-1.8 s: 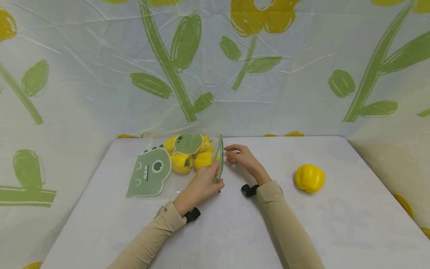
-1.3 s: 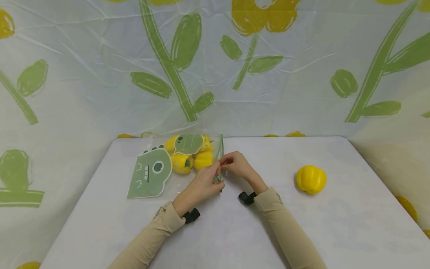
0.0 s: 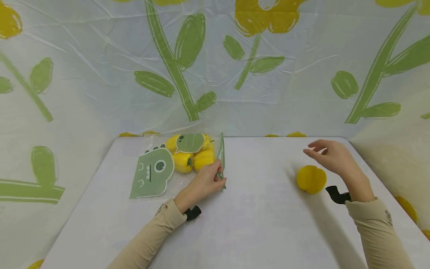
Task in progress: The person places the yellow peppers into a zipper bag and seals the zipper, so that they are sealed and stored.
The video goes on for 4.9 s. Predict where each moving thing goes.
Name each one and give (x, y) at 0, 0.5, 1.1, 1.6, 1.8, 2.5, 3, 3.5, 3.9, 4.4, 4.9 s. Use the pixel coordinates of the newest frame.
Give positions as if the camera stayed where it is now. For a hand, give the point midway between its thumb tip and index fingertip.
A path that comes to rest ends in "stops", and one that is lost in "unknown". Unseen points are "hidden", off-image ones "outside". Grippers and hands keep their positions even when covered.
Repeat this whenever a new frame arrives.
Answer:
yellow bell pepper: (311, 179) (311, 179) (307, 168) (278, 139) (260, 137) (228, 159) (227, 157) (224, 161) (221, 164) (219, 165) (205, 161)
right hand: (307, 151) (316, 174) (309, 165) (279, 136) (261, 134) (229, 157) (229, 154) (224, 158) (225, 159) (231, 164) (223, 167)

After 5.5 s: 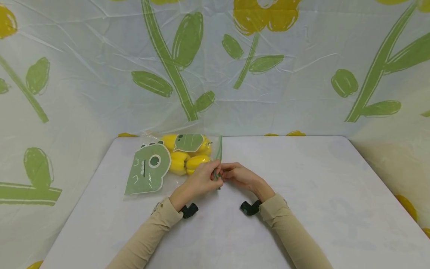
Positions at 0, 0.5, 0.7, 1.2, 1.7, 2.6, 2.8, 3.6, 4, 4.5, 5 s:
right hand: (221, 176) (221, 178) (222, 178) (223, 170) (225, 190) (226, 185) (226, 184) (225, 185) (225, 182) (222, 171) (220, 166)

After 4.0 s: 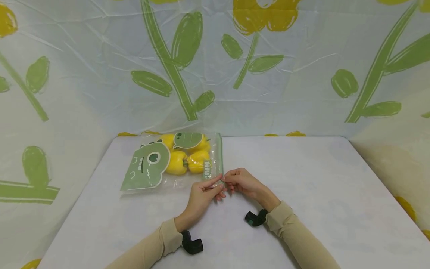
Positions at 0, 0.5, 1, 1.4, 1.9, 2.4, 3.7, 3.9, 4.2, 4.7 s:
left hand: (223, 182) (224, 183) (222, 182) (222, 181) (222, 181) (222, 182) (223, 182) (223, 182) (220, 183) (137, 148)
right hand: (224, 183) (222, 171) (219, 166) (218, 165) (217, 148) (216, 135) (221, 162) stops

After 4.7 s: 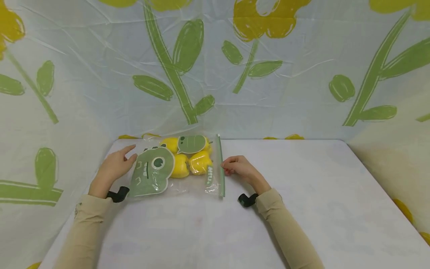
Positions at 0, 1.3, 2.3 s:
clear zipper bag with green dinosaur print: (177, 167) (216, 168) hidden
yellow bell pepper: (200, 162) (238, 165) (239, 165)
left hand: (138, 153) (180, 157) unknown
right hand: (222, 168) (262, 171) unknown

